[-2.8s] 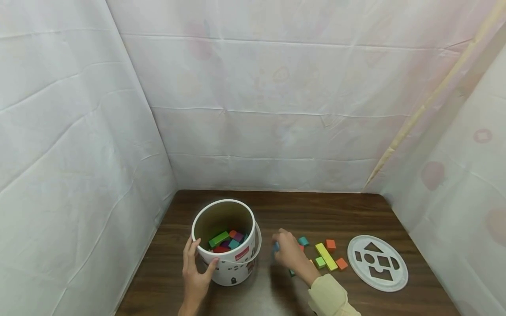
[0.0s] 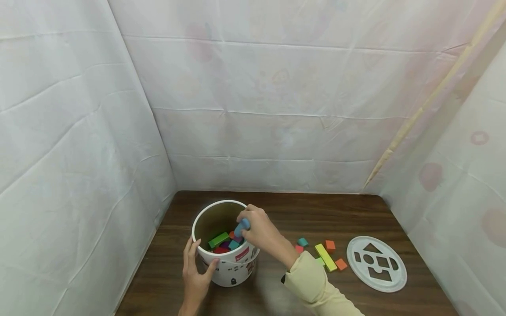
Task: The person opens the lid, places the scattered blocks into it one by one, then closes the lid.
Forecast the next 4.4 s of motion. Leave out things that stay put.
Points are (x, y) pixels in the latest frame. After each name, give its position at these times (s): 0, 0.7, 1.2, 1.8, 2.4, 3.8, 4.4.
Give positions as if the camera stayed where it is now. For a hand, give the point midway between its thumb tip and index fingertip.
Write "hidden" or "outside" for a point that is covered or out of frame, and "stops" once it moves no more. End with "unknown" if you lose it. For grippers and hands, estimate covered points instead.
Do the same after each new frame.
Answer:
blue cylinder block: (242, 228) (236, 231) (234, 232) (234, 234) hidden (229, 238) (229, 238)
right hand: (237, 229) (232, 232) (230, 236) (231, 238) (230, 233) (254, 237) (267, 245)

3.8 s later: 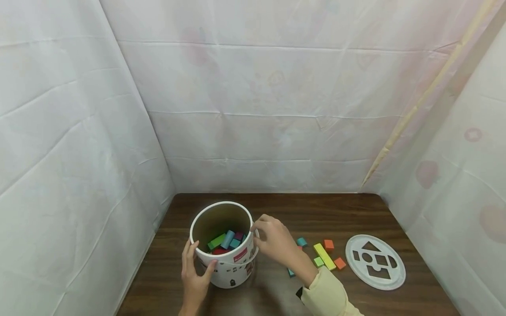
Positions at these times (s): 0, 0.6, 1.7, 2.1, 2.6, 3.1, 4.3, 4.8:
right hand: (252, 237) (265, 245) (286, 266) (289, 269) (288, 269) (289, 273) (287, 277) (288, 269)

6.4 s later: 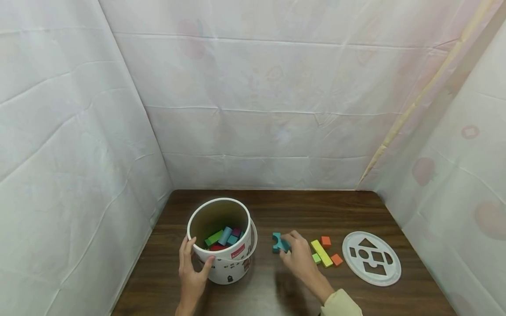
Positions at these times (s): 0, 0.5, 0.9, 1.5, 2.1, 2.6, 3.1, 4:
teal notched block: (283, 245) (280, 238) (274, 234) (265, 227) (252, 222) (245, 223) (240, 225) hidden
right hand: (279, 246) (273, 240) (268, 234) (258, 228) (246, 223) (240, 226) (235, 227) (233, 228)

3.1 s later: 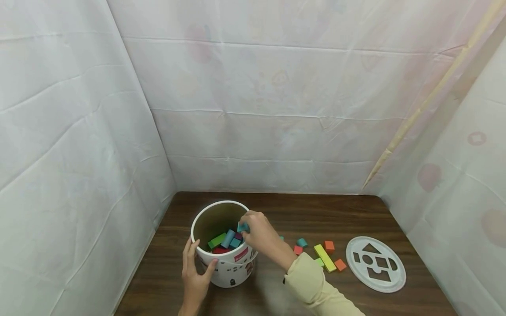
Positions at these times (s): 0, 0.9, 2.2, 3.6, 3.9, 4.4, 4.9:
right hand: (239, 230) (236, 230) (250, 231) (276, 244) (282, 249) (286, 254) (287, 253)

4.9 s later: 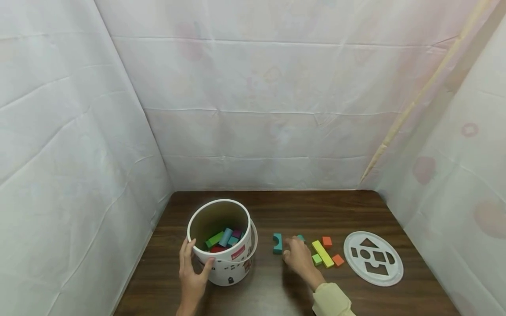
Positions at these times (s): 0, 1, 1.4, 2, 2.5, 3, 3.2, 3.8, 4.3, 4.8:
plain wooden cylinder block: (286, 255) (284, 255) (284, 257) (284, 257) (283, 255) (279, 250) (278, 248) (275, 237) (265, 229) (253, 223)
right hand: (285, 250) (284, 261) (283, 263) (283, 263) (280, 258) (277, 251) (277, 248) (271, 237) (262, 231) (249, 225)

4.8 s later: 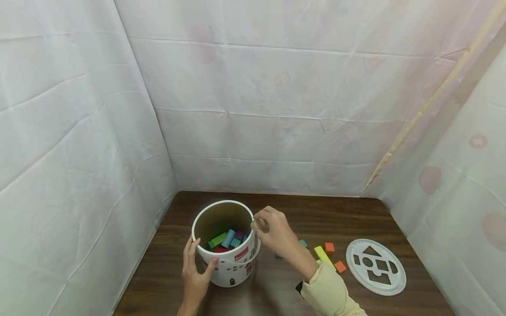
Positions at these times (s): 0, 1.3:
plain wooden cylinder block: (258, 225) (242, 229)
right hand: (253, 227) (238, 231)

